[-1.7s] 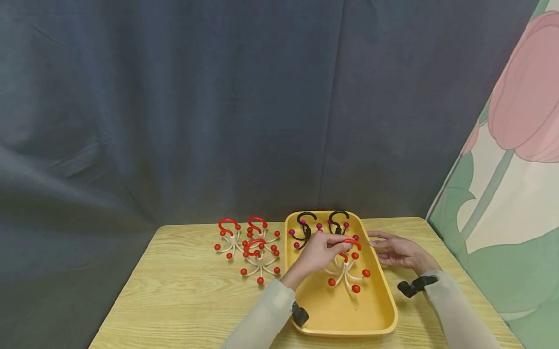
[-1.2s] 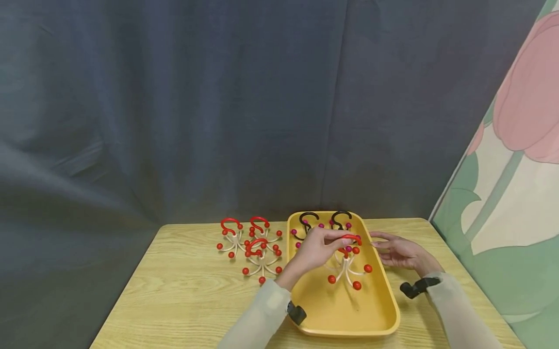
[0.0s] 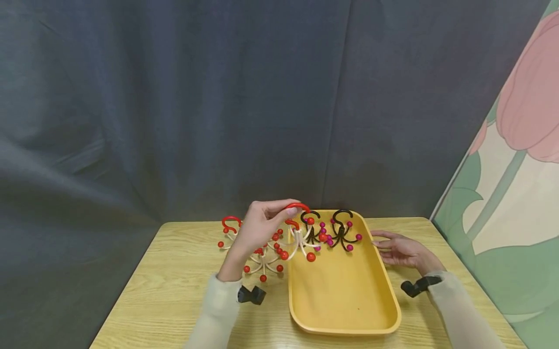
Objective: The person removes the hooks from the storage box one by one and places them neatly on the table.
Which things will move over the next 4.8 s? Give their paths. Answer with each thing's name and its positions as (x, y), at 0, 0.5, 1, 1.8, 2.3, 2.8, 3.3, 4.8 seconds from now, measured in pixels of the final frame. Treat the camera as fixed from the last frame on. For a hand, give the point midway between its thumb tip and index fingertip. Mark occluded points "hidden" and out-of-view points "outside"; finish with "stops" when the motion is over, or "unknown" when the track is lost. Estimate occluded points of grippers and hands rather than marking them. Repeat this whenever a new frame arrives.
cream hook hanger with red top and red balls: (300, 234) (271, 233) (245, 242) (224, 254) (222, 255) (226, 260) (227, 262) (227, 264)
left hand: (306, 208) (277, 209) (246, 218) (226, 231) (224, 234) (229, 237) (231, 239) (230, 243)

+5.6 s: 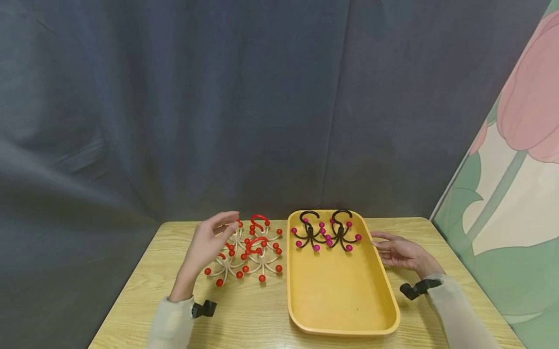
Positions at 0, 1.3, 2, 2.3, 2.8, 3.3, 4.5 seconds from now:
left hand: (245, 220) (315, 210) (317, 209) (320, 212) (320, 214) (321, 213) (317, 203)

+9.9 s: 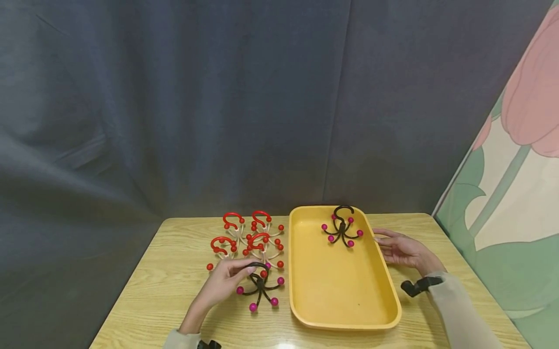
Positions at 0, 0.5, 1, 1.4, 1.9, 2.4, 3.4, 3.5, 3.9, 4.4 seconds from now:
left hand: (265, 265) (266, 265) (273, 259) (284, 246) (311, 228) (330, 214) (345, 206) (346, 207) (350, 206) (351, 207)

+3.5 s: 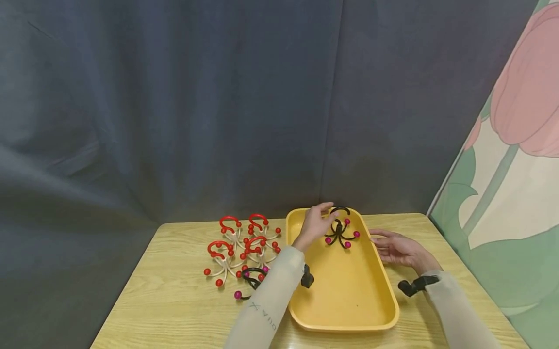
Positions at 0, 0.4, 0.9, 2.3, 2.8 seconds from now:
black hook hanger with magenta balls: (339, 229) (339, 228) (339, 229) (336, 225) (329, 221)

